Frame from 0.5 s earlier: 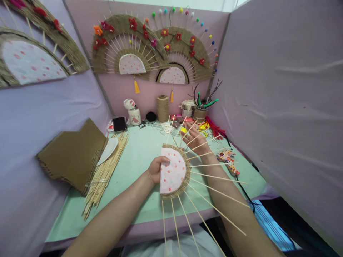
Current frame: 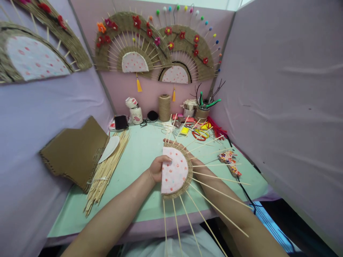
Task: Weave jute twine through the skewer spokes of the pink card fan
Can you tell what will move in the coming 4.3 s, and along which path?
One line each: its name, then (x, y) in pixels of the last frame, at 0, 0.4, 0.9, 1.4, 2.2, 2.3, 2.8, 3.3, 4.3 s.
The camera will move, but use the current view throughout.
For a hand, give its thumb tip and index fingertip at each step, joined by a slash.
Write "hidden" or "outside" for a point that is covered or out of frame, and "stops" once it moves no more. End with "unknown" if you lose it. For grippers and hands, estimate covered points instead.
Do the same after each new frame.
pink card fan with skewer spokes: (176, 171) (173, 166) (155, 161) (158, 164) (161, 167) (161, 167) (163, 169) (162, 168) (166, 172)
loose length of jute twine: (176, 139) (167, 135) (158, 129) (159, 128) (174, 129) (174, 129) (170, 131) (160, 137) (171, 134)
left hand: (171, 161)/(181, 160) (166, 146)/(176, 151) (157, 145)/(160, 145) (158, 149)/(161, 146) (162, 152)/(166, 148) (162, 153)/(167, 148) (164, 154)/(169, 148) (162, 150)/(166, 146) (169, 149)/(173, 144)

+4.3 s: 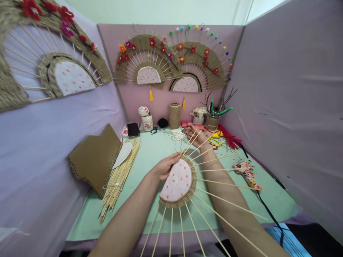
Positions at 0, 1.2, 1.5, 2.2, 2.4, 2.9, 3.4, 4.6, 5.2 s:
pink card fan with skewer spokes: (179, 181) (172, 171) (173, 170) (174, 169) (175, 170) (176, 171) (175, 171) (174, 172) (177, 178)
loose length of jute twine: (182, 141) (182, 140) (185, 146) (182, 146) (178, 141) (179, 143) (180, 145) (191, 141) (198, 137)
left hand: (182, 157)/(186, 152) (171, 149)/(173, 143) (170, 147)/(172, 141) (170, 146)/(170, 143) (172, 147)/(172, 143) (175, 149)/(174, 143) (175, 148)/(173, 145) (173, 149)/(172, 147) (180, 154)/(180, 152)
right hand: (192, 126)/(190, 125) (184, 134)/(185, 138) (187, 147)/(188, 149) (184, 155)/(182, 152) (182, 146)/(180, 140) unknown

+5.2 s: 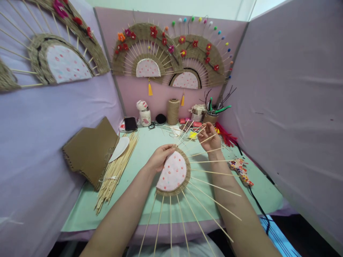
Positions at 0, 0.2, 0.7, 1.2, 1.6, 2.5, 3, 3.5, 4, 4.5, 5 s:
pink card fan with skewer spokes: (174, 172) (175, 173) (174, 173) (169, 163) (165, 157) (157, 159) stops
spool of jute twine: (173, 112) (173, 112) (173, 112) (173, 112) (173, 112) (173, 112) (173, 112) (173, 112) (172, 108) (169, 116) (160, 127)
loose length of jute twine: (196, 133) (196, 133) (196, 136) (190, 137) (183, 141) (190, 148) (189, 141) (197, 142) (199, 141) (201, 145) (189, 137)
left hand: (178, 149)/(177, 147) (178, 149)/(178, 147) (178, 149)/(178, 147) (166, 141)/(165, 138) (158, 138)/(156, 136) (149, 145)/(144, 140) (144, 137)/(142, 132) unknown
right hand: (209, 125)/(209, 124) (211, 126)/(210, 124) (215, 125)/(212, 127) (194, 131)/(198, 138) (184, 143)/(193, 147) (193, 149)/(196, 149) (192, 141)/(191, 143) (180, 141)/(179, 142) (179, 143)/(177, 143) (189, 133)/(189, 122) (205, 125)/(203, 132)

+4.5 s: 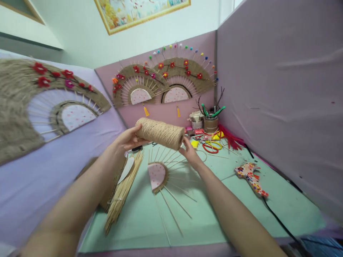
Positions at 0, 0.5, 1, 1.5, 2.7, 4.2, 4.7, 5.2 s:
spool of jute twine: (160, 133) (153, 145) (139, 139) (124, 133) (179, 145) (195, 135) (205, 131) (192, 135)
loose length of jute twine: (197, 156) (186, 148) (197, 154) (197, 156) (188, 164) (140, 157) hidden hidden
left hand: (143, 125)/(144, 126) (141, 140)/(135, 139) unknown
right hand: (178, 147)/(179, 135) (197, 135)/(197, 142) (219, 138)/(217, 142) (217, 139)/(216, 140) (195, 137)/(190, 134) (208, 133)/(209, 133) (218, 131)/(206, 132) (212, 132)/(202, 131)

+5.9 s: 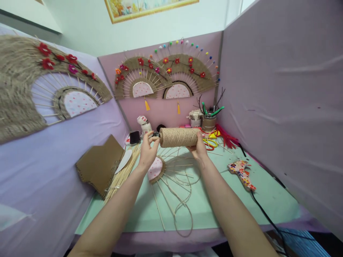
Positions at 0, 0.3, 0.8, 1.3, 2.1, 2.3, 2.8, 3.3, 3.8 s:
spool of jute twine: (180, 137) (174, 141) (162, 137) (162, 149) (153, 136) (155, 147) (141, 150) (143, 134) (170, 134)
loose length of jute twine: (181, 196) (181, 196) (181, 196) (181, 196) (181, 185) (185, 180) (187, 179) (186, 179) (183, 184)
left hand: (159, 139)/(154, 132) (158, 145)/(160, 149) (147, 146)/(148, 143) (143, 147)/(146, 144) (135, 142)/(136, 138) (136, 145)/(138, 143) (122, 147)/(125, 144) (128, 148)/(131, 140) (150, 140)/(151, 136)
right hand: (198, 132)/(194, 132) (192, 133)/(189, 134) (193, 131)/(188, 132) (179, 140)/(178, 144) (175, 144)/(171, 149) (196, 132)/(196, 137) (225, 136)/(222, 135) (186, 139)/(191, 141) (162, 158)/(158, 153)

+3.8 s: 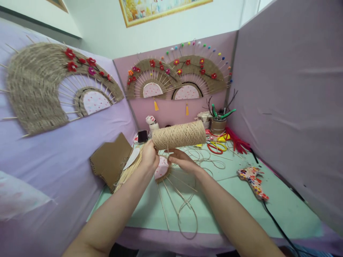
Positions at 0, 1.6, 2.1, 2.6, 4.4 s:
spool of jute twine: (178, 135) (160, 136) (147, 128) (140, 117) (141, 115)
loose length of jute twine: (190, 186) (192, 178) (193, 175) (193, 173) (195, 170)
left hand: (158, 140)/(160, 136) (140, 129)/(143, 130) (126, 131)/(131, 131) (126, 127)/(132, 125) (130, 122)/(132, 120)
right hand: (169, 157)/(166, 153) (184, 146)/(179, 151) (212, 134)/(209, 139) (220, 137)/(218, 140) (226, 137)/(224, 141)

